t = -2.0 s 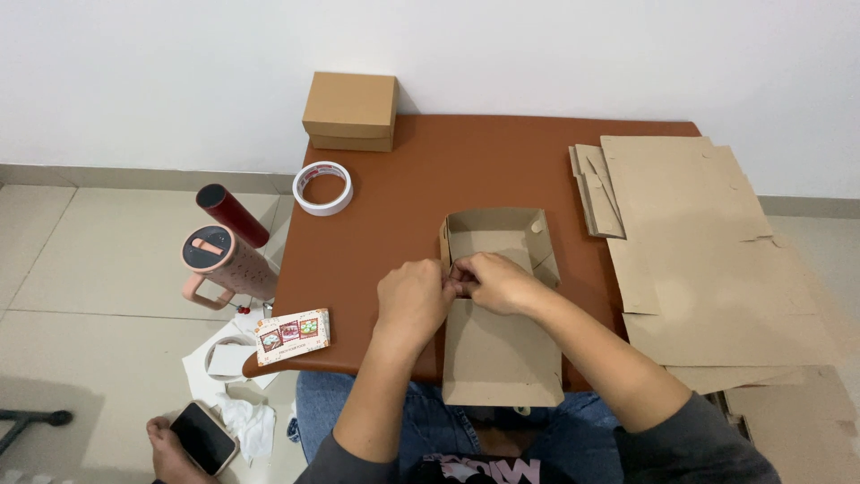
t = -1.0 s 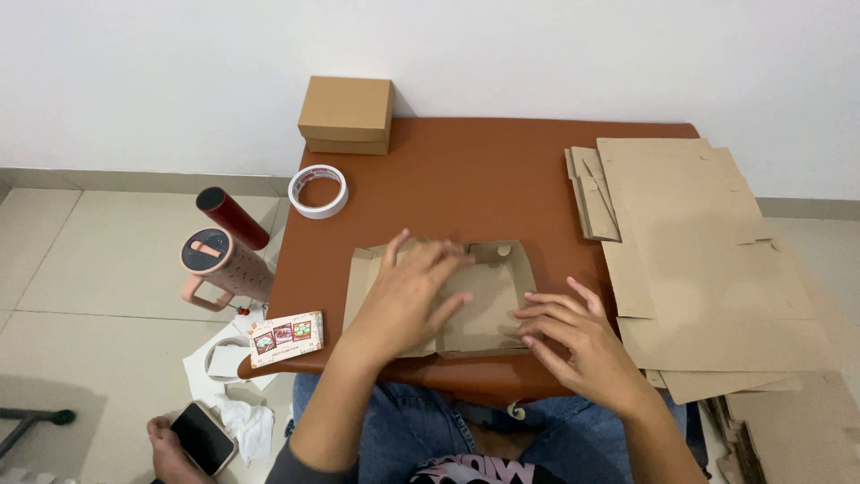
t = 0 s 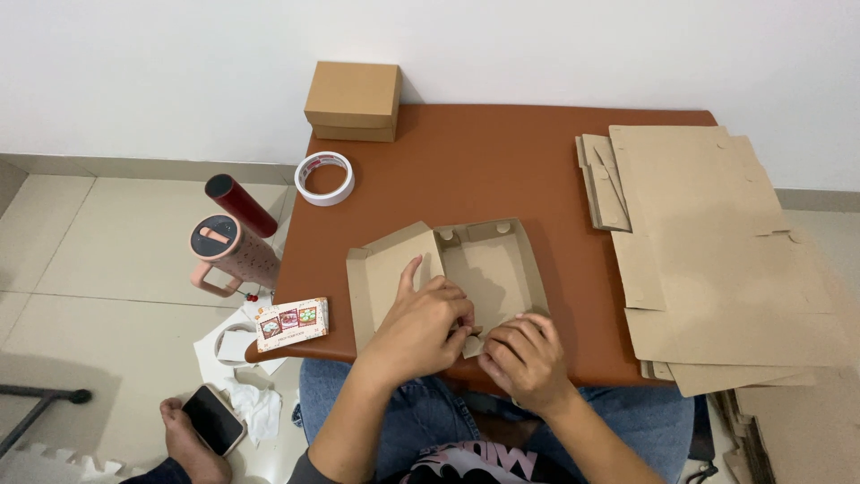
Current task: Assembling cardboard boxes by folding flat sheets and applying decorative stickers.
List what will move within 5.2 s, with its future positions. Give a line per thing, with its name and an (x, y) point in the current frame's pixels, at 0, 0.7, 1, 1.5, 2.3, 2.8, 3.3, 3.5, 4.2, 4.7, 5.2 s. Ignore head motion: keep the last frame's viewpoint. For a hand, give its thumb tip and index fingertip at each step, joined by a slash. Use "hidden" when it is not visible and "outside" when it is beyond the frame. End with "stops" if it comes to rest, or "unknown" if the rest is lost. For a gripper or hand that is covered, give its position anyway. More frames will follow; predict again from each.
brown cardboard box with hinged lid: (449, 285) (451, 274) (449, 270) (454, 271) (490, 274) (487, 267) (491, 266) (489, 267) (489, 269) (503, 262) (500, 258)
left hand: (459, 332)/(460, 334) (456, 314)/(454, 315) (455, 310)/(453, 311) (465, 313)/(462, 309) (468, 326)/(470, 317) (466, 316)/(463, 312) (468, 301)/(460, 310) (472, 303)/(462, 310) (461, 306)/(462, 309) (450, 360)/(475, 325) (403, 331)/(399, 298)
right hand: (484, 345)/(487, 347) (477, 328)/(480, 342) (476, 328)/(478, 342) (477, 317)/(484, 334) (514, 361)/(512, 337) (518, 355)/(518, 352) (503, 298)/(498, 308) (470, 304)/(468, 305) (528, 303)/(521, 301) (527, 342)/(514, 331) (505, 343)/(505, 314)

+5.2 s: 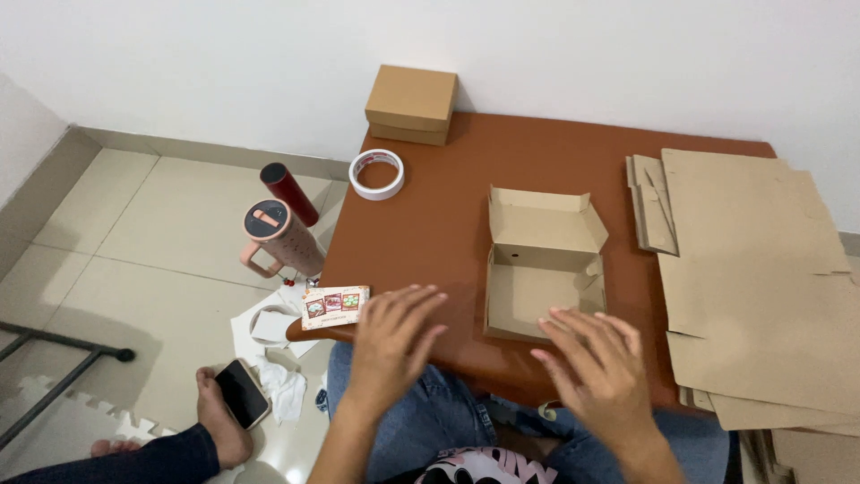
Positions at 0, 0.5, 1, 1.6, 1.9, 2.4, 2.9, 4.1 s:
brown cardboard box with hinged lid: (544, 266) (544, 266) (544, 266) (544, 266) (544, 266) (544, 266) (544, 266) (531, 290)
white decorative sticker with three pictures: (335, 305) (338, 302) (341, 296) (347, 297) (486, 298) (560, 292) (579, 290) (579, 290)
left hand: (441, 328)/(441, 294) (319, 334)/(332, 306) (317, 329)/(327, 310) (311, 330)/(326, 314) (436, 327)/(441, 315) (505, 298)/(508, 305) (497, 279)/(494, 280) (502, 371)/(518, 344)
right hand: (542, 353)/(546, 324) (356, 331)/(351, 305) (359, 320)/(357, 305) (366, 311)/(366, 309) (515, 321)/(506, 317) (548, 299)/(557, 315) (577, 300)/(583, 300) (556, 239)/(545, 237)

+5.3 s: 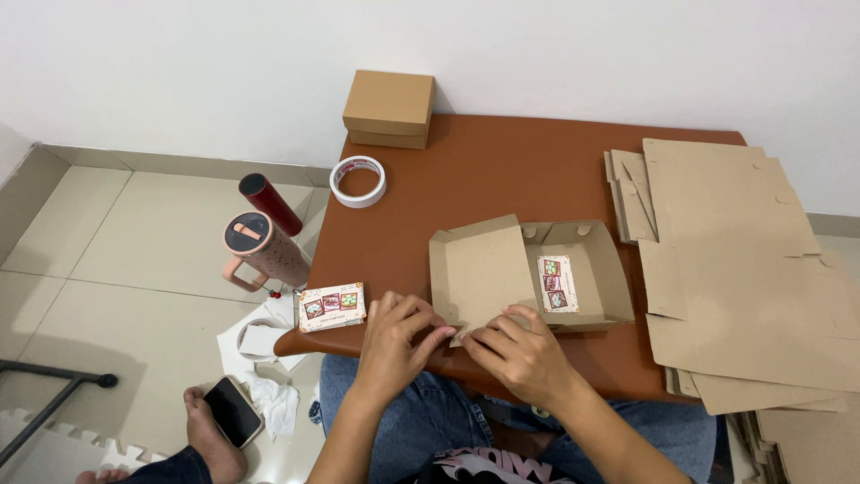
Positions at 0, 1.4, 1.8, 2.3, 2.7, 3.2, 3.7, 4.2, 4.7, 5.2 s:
left hand: (453, 333)/(444, 330) (446, 321)/(449, 327) (453, 325)/(459, 329) (454, 329)/(453, 330) (457, 333)/(455, 332) (456, 335)/(457, 335) (458, 341)/(461, 339) stops
right hand: (475, 346)/(465, 339) (472, 337)/(470, 340) (471, 341)/(474, 346) (473, 338)/(474, 346) (476, 337)/(471, 339) (477, 348)/(472, 347) (477, 346)/(474, 349) (478, 354)/(475, 355) (476, 351)/(475, 355) (475, 360)/(473, 362)

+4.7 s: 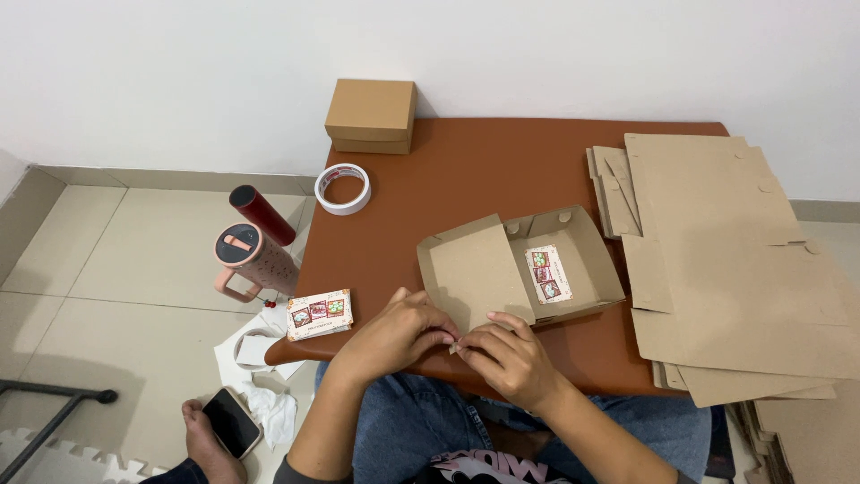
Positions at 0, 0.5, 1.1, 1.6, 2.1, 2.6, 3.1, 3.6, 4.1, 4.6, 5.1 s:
brown cardboard box with hinged lid: (517, 270) (517, 275) (517, 278) (523, 278) (521, 278) (523, 278) (528, 275) (531, 277) (530, 276) (525, 280) (529, 289)
left hand: (447, 340)/(448, 343) (446, 342)/(450, 344) (447, 352)/(447, 347) (449, 341)/(450, 341) (455, 340)/(446, 342) (451, 336)/(449, 339) (452, 343)/(451, 342) (466, 349)/(463, 337) (466, 344)/(459, 338) (479, 377)/(474, 358) (451, 366)/(460, 358)
right hand: (463, 349)/(463, 353) (462, 358)/(460, 360) (461, 361)/(460, 365) (466, 353)/(460, 347) (471, 353)/(467, 347) (472, 351)/(467, 348) (474, 343)/(469, 340) (477, 338)/(478, 340) (480, 324)/(482, 333) (502, 363)/(497, 370) (594, 359)/(574, 370)

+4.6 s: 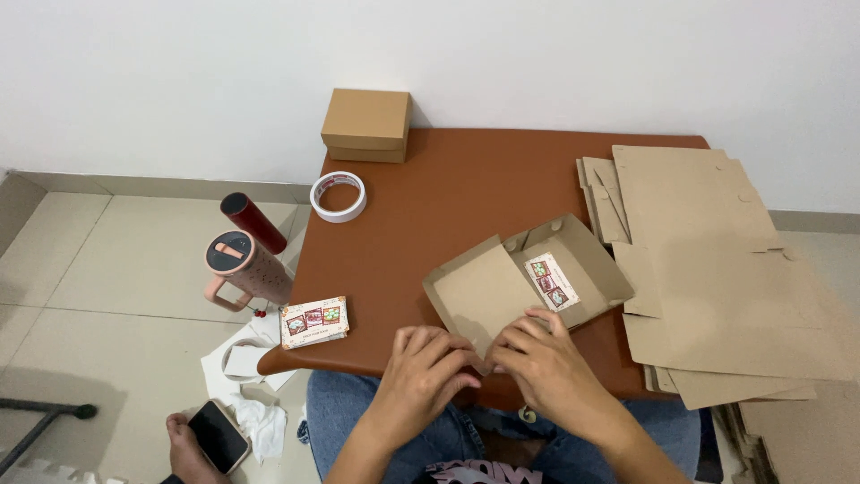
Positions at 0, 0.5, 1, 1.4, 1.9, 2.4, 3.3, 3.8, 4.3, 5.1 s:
brown cardboard box with hinged lid: (524, 286) (528, 295) (520, 276) (521, 280) (522, 281) (520, 281) (518, 280) (506, 278) (516, 284) (519, 279)
white decorative sticker with three pictures: (551, 282) (551, 282) (551, 282) (551, 282) (551, 282) (551, 282) (551, 282) (551, 282) (551, 282) (506, 317)
left hand: (479, 381)/(474, 363) (451, 371)/(460, 362) (580, 375)/(572, 361) (549, 356)/(549, 352) (561, 363)/(566, 357) (560, 365)/(567, 364) (558, 359)/(564, 357) (561, 353)/(565, 348) (543, 345)/(546, 323) (511, 369)/(505, 340)
right hand: (501, 368)/(496, 375) (590, 364)/(571, 375) (576, 374)/(575, 357) (574, 371)/(574, 364) (574, 365)/(571, 353) (576, 367)/(570, 355) (575, 360)/(573, 354) (569, 336)/(570, 339) (623, 343)/(609, 333) (525, 341)/(527, 303)

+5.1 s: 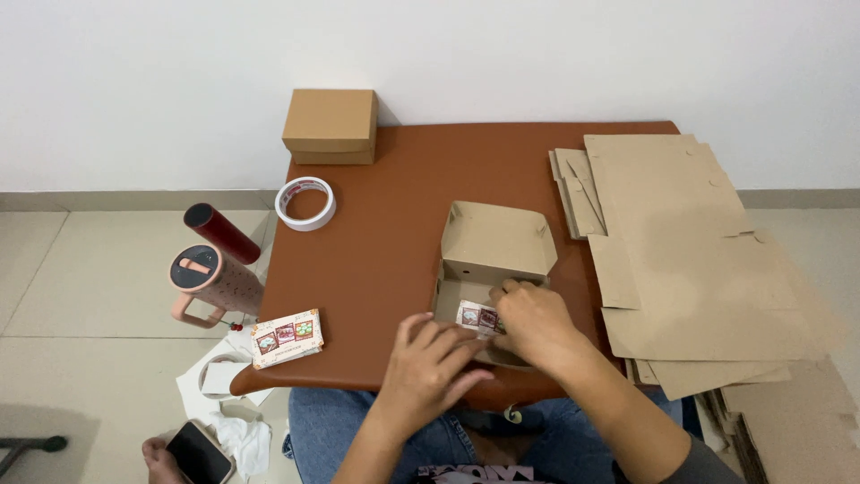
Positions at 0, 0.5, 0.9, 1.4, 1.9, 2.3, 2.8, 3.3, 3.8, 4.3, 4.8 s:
brown cardboard box with hinged lid: (494, 280) (500, 276) (494, 279) (492, 273) (494, 313) (490, 318) (491, 315) (492, 317) (490, 317) (481, 297) (364, 119)
left hand: (491, 371)/(483, 343) (445, 356)/(445, 352) (465, 372)/(452, 334) (433, 228)/(433, 222) (415, 291)/(436, 266) (416, 328)/(437, 289) (428, 357)/(441, 325) (429, 358)/(437, 334) (450, 364)/(437, 341) (444, 339)/(423, 288) (330, 153)/(307, 104)
right hand: (505, 340)/(506, 301) (503, 333)/(497, 308) (500, 329)/(489, 300) (551, 240)/(558, 224) (576, 305)/(555, 273) (581, 324)/(554, 300) (555, 368)/(537, 340) (549, 370)/(543, 343) (537, 371)/(549, 341) (509, 351)/(523, 305) (401, 159)/(417, 125)

